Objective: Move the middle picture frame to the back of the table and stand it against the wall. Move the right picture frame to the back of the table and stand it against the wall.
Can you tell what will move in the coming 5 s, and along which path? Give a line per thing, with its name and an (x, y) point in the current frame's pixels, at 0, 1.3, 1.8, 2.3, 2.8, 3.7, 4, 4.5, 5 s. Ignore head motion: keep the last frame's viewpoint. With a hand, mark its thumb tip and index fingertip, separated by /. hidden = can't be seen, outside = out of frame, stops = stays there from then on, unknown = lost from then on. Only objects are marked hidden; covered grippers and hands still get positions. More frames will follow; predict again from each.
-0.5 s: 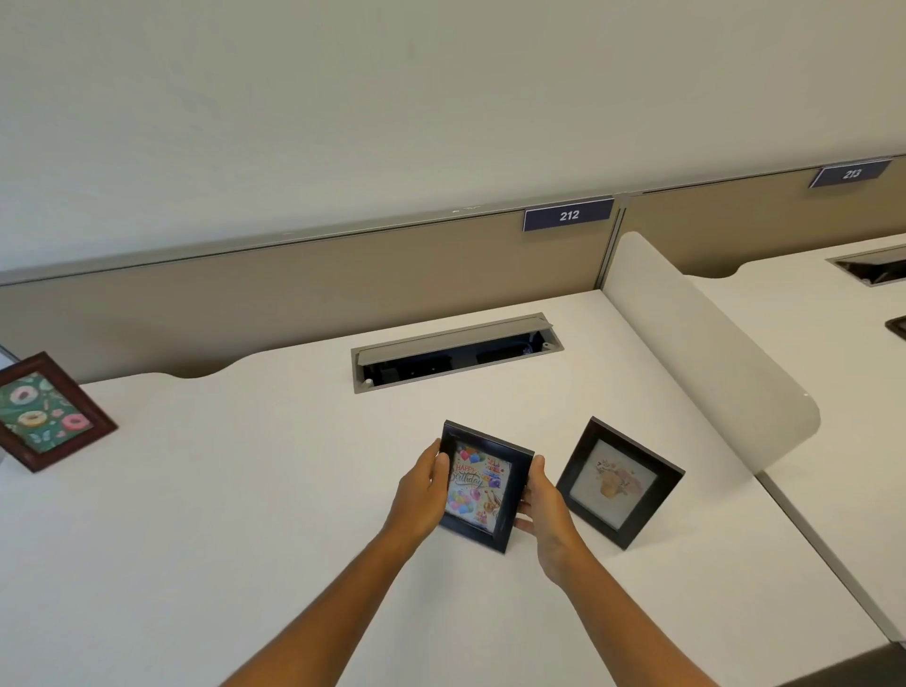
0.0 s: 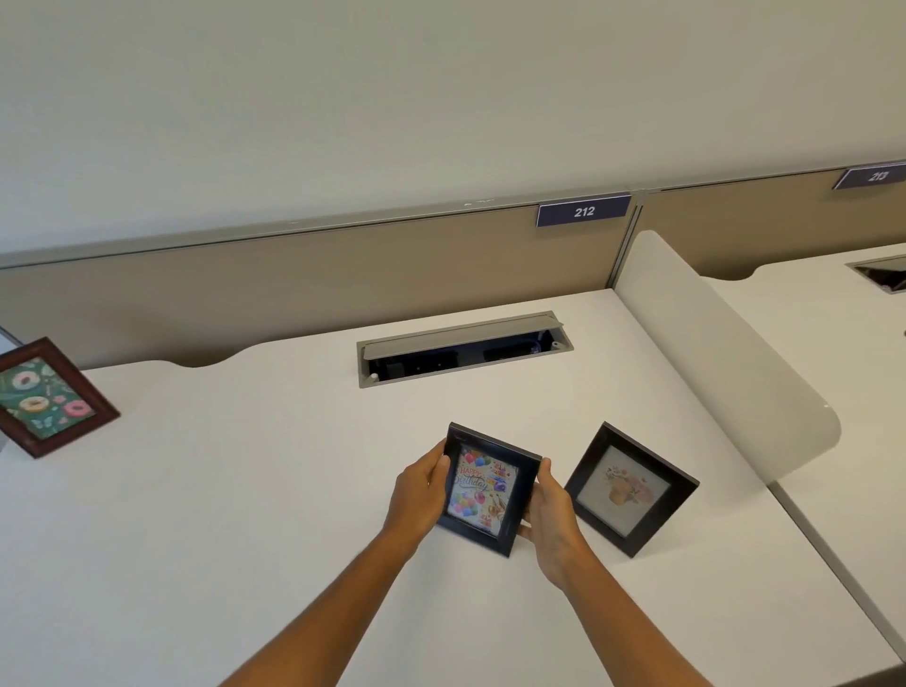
black picture frame with colorful birthday print: (483, 489) (339, 414) (315, 352) stops
left hand: (444, 456)/(454, 444) (283, 396)/(293, 393) (267, 328)/(272, 329) (263, 322)/(271, 323) (267, 325)/(277, 326) (274, 328)/(284, 331) (292, 357)/(272, 345) (357, 443)/(321, 402) (469, 498)/(441, 439)
right hand: (541, 461)/(506, 465) (362, 349)/(342, 380) (334, 295)/(318, 323) (332, 295)/(323, 324) (334, 294)/(326, 323) (333, 294)/(333, 324) (341, 317)/(352, 329) (410, 423)/(440, 387) (500, 489)/(533, 448)

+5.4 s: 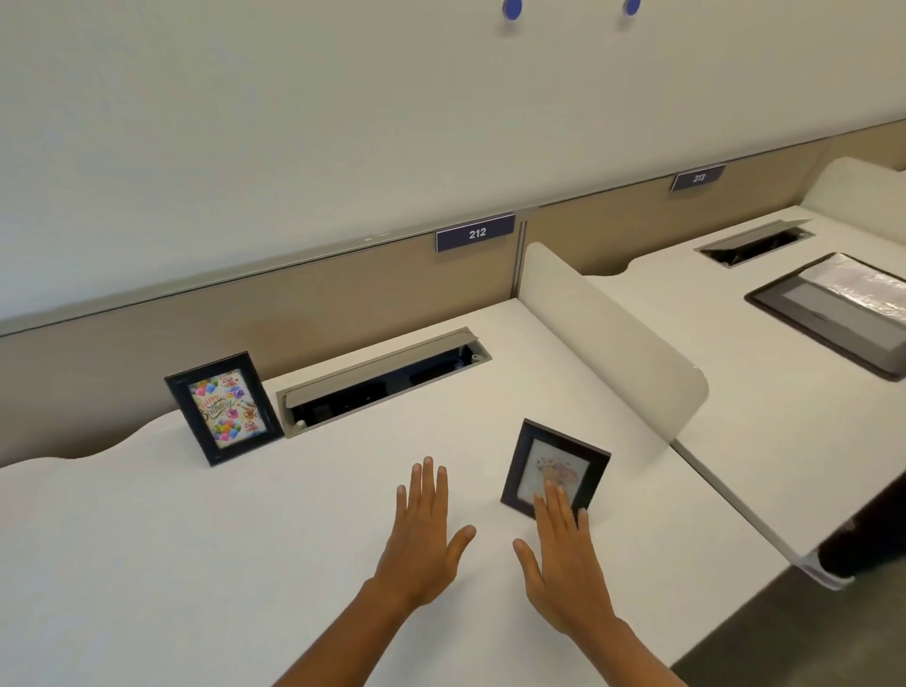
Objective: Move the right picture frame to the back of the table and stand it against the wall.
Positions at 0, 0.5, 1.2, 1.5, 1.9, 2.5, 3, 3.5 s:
black picture frame with flower pot print: (553, 475) (553, 475) (554, 471) (552, 466) (542, 422) (533, 341) (528, 315) (522, 315)
left hand: (472, 524)/(440, 468) (514, 502)/(483, 455) (512, 445)/(521, 460) (512, 444)/(519, 445) (507, 404)/(513, 407) (503, 359)/(499, 326) (504, 336)/(498, 302) (500, 332)/(498, 303)
right hand: (518, 537)/(539, 489) (599, 536)/(598, 512) (608, 440)/(568, 445) (603, 429)/(561, 438) (585, 381)/(551, 392) (563, 300)/(546, 308) (553, 277)/(537, 289) (547, 280)/(528, 294)

